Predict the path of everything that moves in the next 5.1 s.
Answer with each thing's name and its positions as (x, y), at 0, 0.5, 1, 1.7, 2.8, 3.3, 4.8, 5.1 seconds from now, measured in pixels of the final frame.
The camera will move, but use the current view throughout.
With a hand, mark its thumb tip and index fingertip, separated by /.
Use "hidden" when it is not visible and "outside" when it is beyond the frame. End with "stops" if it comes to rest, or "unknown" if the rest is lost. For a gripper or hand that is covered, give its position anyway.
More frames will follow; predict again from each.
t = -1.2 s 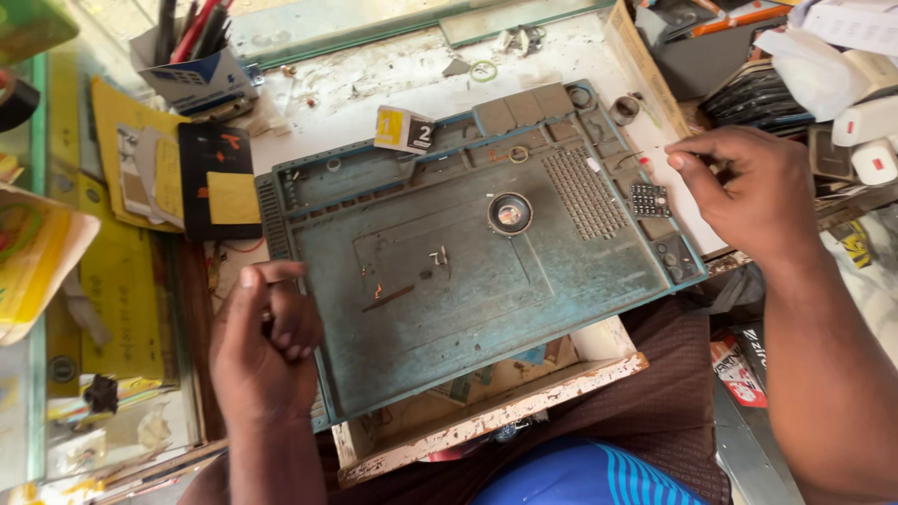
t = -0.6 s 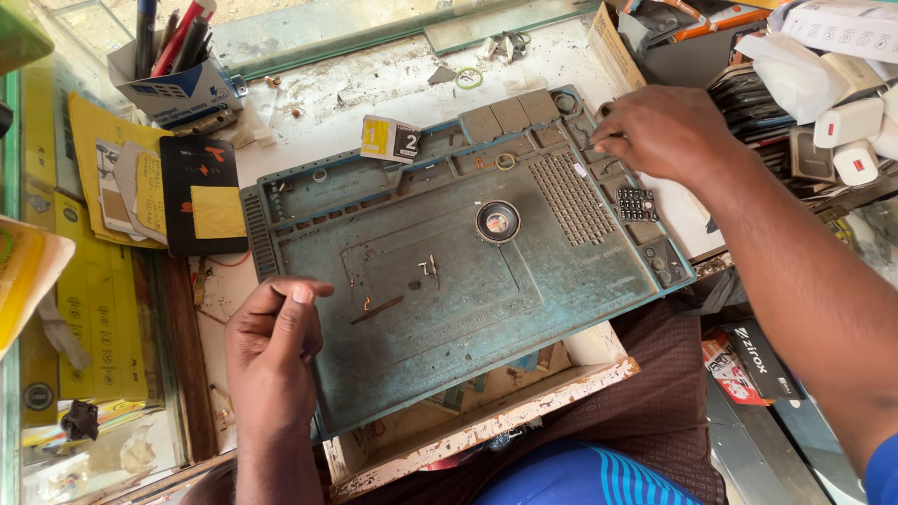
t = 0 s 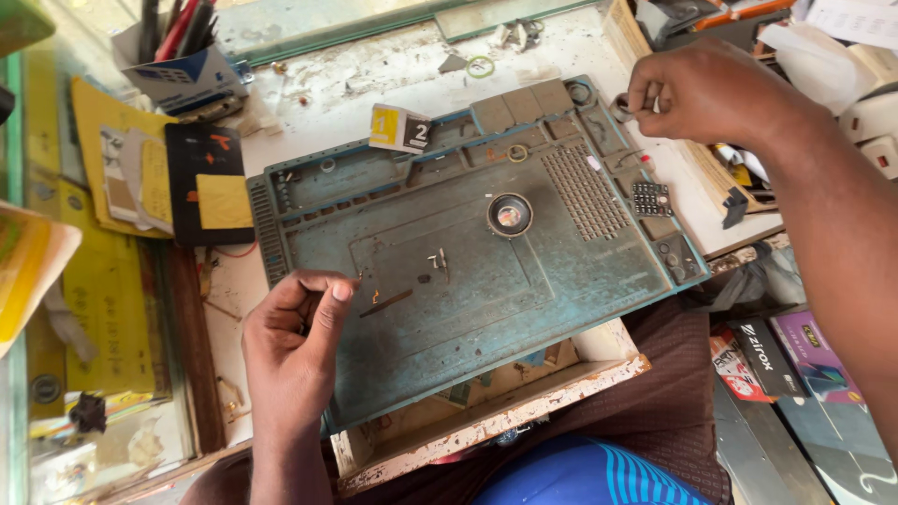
small black phone keypad: (651, 198) (651, 198) (694, 170) (781, 170) (757, 172) stops
black camera cover plate with holes: (678, 258) (678, 258) (678, 258) (678, 258) (678, 258) (674, 261) (550, 298) (567, 284)
left hand: (345, 285)/(350, 289) (378, 293)/(376, 295) (389, 302)/(383, 299) (393, 305)/(385, 301) (394, 306)/(387, 300) (396, 308)/(388, 302) (420, 316)/(407, 304) (412, 309)/(399, 298)
right hand: (645, 129)/(640, 108) (668, 166)/(665, 145) (701, 187)/(719, 176) (794, 166)/(812, 176) (679, 273)/(683, 243) (681, 283)/(671, 236) (569, 300)/(558, 277) (560, 223)/(555, 173)

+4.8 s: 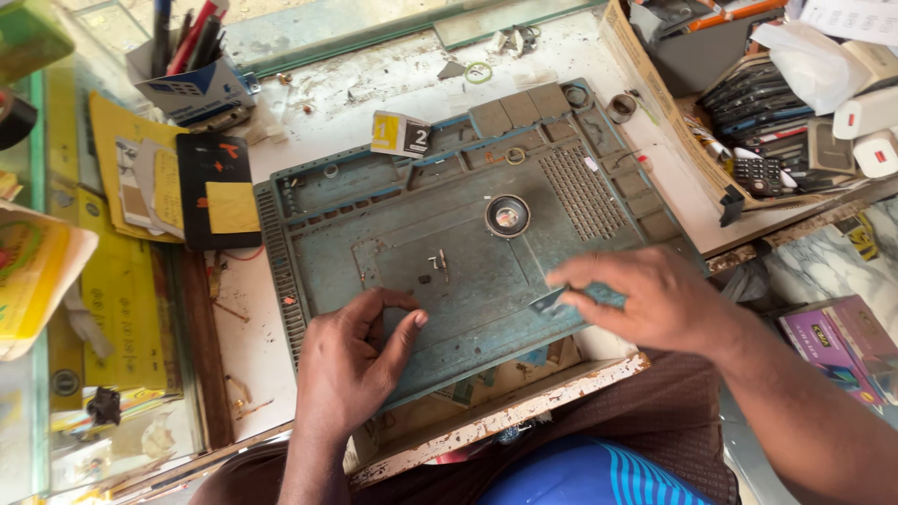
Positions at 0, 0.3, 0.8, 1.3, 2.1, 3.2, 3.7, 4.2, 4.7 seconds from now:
black camera cover plate with holes: (549, 299) (566, 285) stops
yellow and black wipe packet marked 1 and 2: (401, 135) (401, 135) (398, 133) (380, 270) (336, 263) (343, 255) stops
round black magnifier loupe: (507, 215) (507, 215) (507, 215) (507, 215) (507, 215) (458, 103) (491, 172) (496, 203) (496, 203)
left hand: (418, 316)/(406, 306) (411, 310)/(398, 300) (401, 289)/(385, 279) (372, 285)/(357, 282) (329, 283)/(315, 302) (344, 275)/(324, 287) (345, 266)/(325, 269) (202, 250)/(302, 218) (253, 248)/(325, 222)
right hand: (567, 300)/(555, 277) (557, 224)/(552, 175) (407, 142)/(410, 106) (400, 258)/(399, 252) (528, 129)/(524, 74) (466, 142)/(458, 85) (506, 192)/(470, 163) (444, 142)/(439, 131) (463, 87)/(465, 95)

